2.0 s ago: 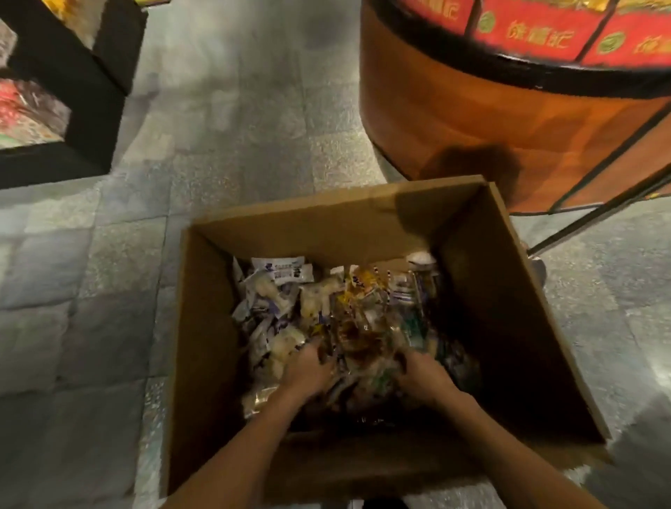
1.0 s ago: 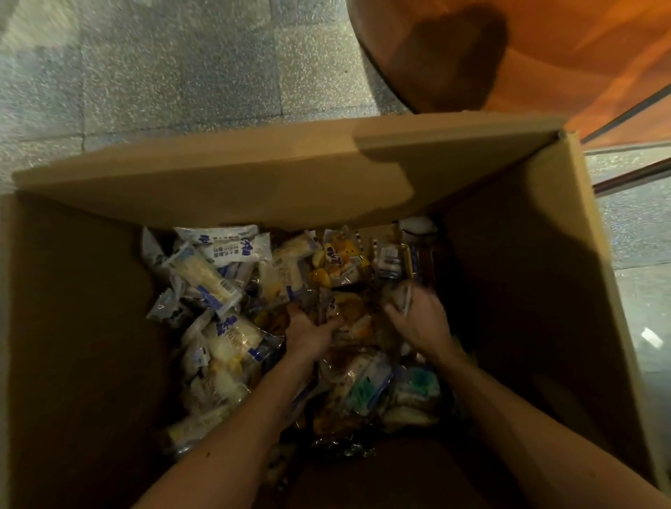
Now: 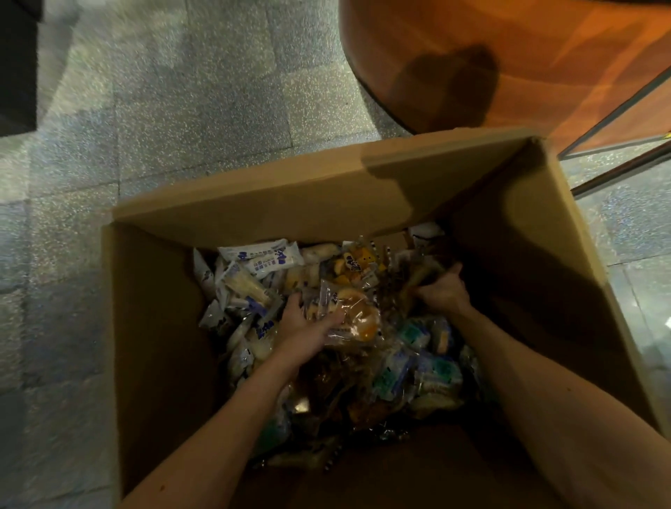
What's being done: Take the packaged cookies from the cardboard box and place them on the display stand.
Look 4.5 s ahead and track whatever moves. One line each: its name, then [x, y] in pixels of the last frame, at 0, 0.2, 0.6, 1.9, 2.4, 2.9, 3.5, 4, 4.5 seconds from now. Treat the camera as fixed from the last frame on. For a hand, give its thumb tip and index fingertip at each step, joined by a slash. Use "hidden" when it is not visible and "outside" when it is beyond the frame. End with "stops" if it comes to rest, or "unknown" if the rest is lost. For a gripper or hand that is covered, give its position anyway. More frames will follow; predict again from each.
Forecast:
clear packet of round orange cake: [351, 317] [340, 335] outside hidden hidden hidden hidden hidden hidden
narrow white and blue snack packet: [419, 278] [421, 295] outside hidden hidden hidden hidden hidden hidden
left hand: [346, 307]/[303, 288] [331, 330]/[291, 298] outside unknown
right hand: [410, 290]/[451, 266] [405, 316]/[430, 290] outside unknown

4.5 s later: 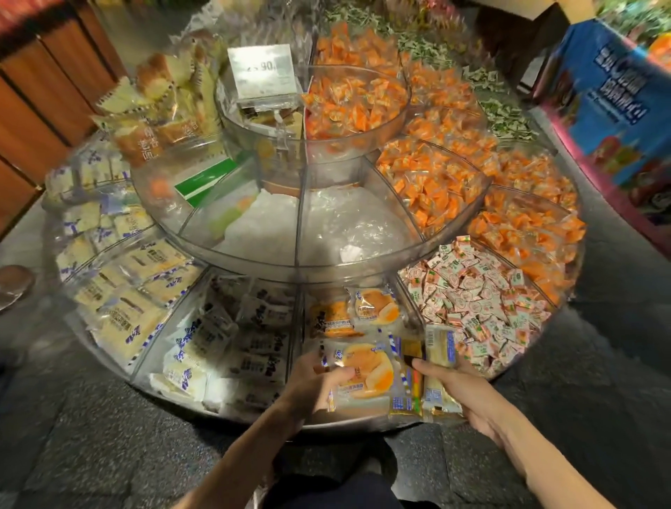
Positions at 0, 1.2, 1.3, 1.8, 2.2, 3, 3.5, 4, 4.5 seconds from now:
clear packet of round orange cake: [362, 370] hidden hidden hidden [390, 355] [390, 355] [390, 355] hidden hidden
golden-brown square pastry packet: [409, 378] [417, 362] [410, 362] [331, 345] [190, 330] [132, 341] [75, 307] outside outside
narrow white and blue snack packet: [440, 362] [460, 363] [452, 359] [390, 339] [277, 326] [265, 330] hidden hidden hidden
left hand: [352, 374]/[349, 362] [406, 337]/[400, 360] [409, 351]/[404, 356] [322, 336]/[317, 345] [175, 326]/[175, 318] [120, 331]/[132, 331] [54, 303]/[51, 288] outside outside
right hand: [411, 360]/[420, 348] [434, 353]/[423, 345] [428, 358]/[413, 347] [356, 350]/[374, 333] [276, 320]/[271, 323] [267, 349]/[270, 324] [91, 274]/[127, 320] outside outside

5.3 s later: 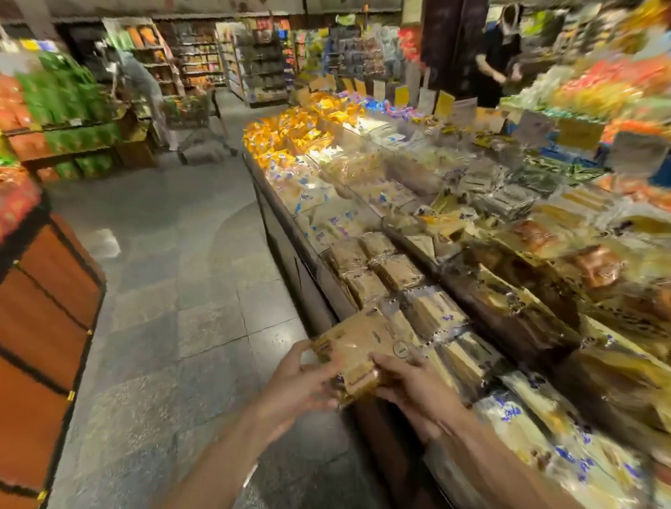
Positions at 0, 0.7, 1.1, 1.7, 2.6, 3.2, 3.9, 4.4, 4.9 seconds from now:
golden-brown square pastry packet: [356, 354] [366, 272] [369, 280] stops
left hand: [346, 366]/[328, 344] [359, 269]/[361, 263] [366, 274]/[372, 272] [394, 273]/[385, 262] unknown
right hand: [373, 362]/[372, 347] [365, 284]/[381, 280] [365, 282]/[378, 286] [364, 320]/[353, 330] unknown

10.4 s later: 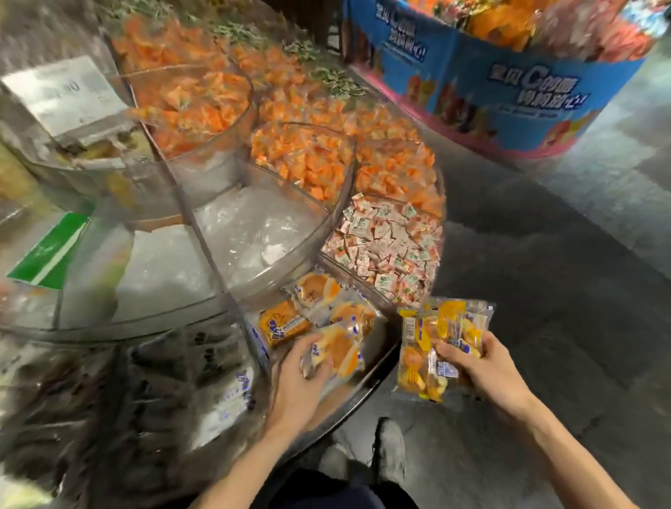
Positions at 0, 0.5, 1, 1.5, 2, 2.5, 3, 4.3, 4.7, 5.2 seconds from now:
clear packet of round orange cake: [335, 352] [377, 341] [375, 345] [374, 349] [372, 354] hidden hidden hidden hidden hidden
yellow patterned snack packet: [419, 359] [431, 308] [401, 304] [378, 340] [308, 341] [316, 343] [294, 353] stops
yellow patterned snack packet: [461, 331] [454, 269] [417, 271] [407, 310] [406, 310] [402, 313] [380, 345] [340, 384] [328, 398] [328, 398]
pale square toast packet: hidden hidden hidden hidden hidden [372, 328] hidden [378, 308] [376, 329] [265, 366]
left hand: [332, 356]/[328, 333] [383, 351]/[374, 349] [374, 305]/[380, 316] [387, 340]/[375, 343] [295, 352]/[296, 328] [300, 362]/[299, 334] [366, 332]/[338, 299] [328, 396]/[319, 400] [343, 326]/[319, 304] [260, 392]/[251, 374]
right hand: [433, 350]/[450, 335] [442, 292]/[440, 276] [403, 288]/[403, 272] [398, 327]/[386, 306] [397, 325]/[387, 304] [392, 320]/[384, 306] [382, 369]/[360, 335] [384, 297]/[374, 302] [374, 325]/[352, 314] [295, 352]/[284, 340]

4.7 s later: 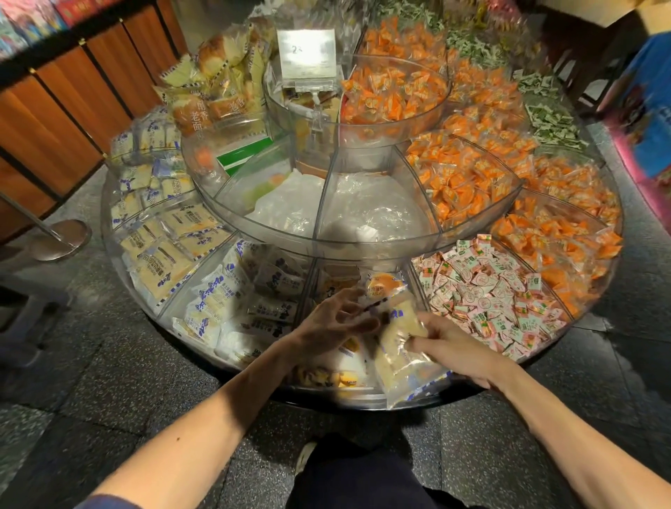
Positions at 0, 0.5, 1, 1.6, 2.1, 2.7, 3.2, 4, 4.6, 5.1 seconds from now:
pale square toast packet: [404, 352] [297, 303] [182, 261] [181, 209] [159, 200] hidden hidden hidden hidden hidden
left hand: [375, 323]/[371, 294] [281, 317]/[285, 301] [169, 260]/[175, 245] [176, 201]/[185, 188] [146, 188]/[155, 183] outside outside outside outside outside
right hand: [404, 346]/[392, 323] [323, 311]/[322, 295] [205, 269]/[224, 261] [181, 229]/[184, 227] [162, 221]/[179, 210] outside outside outside outside outside

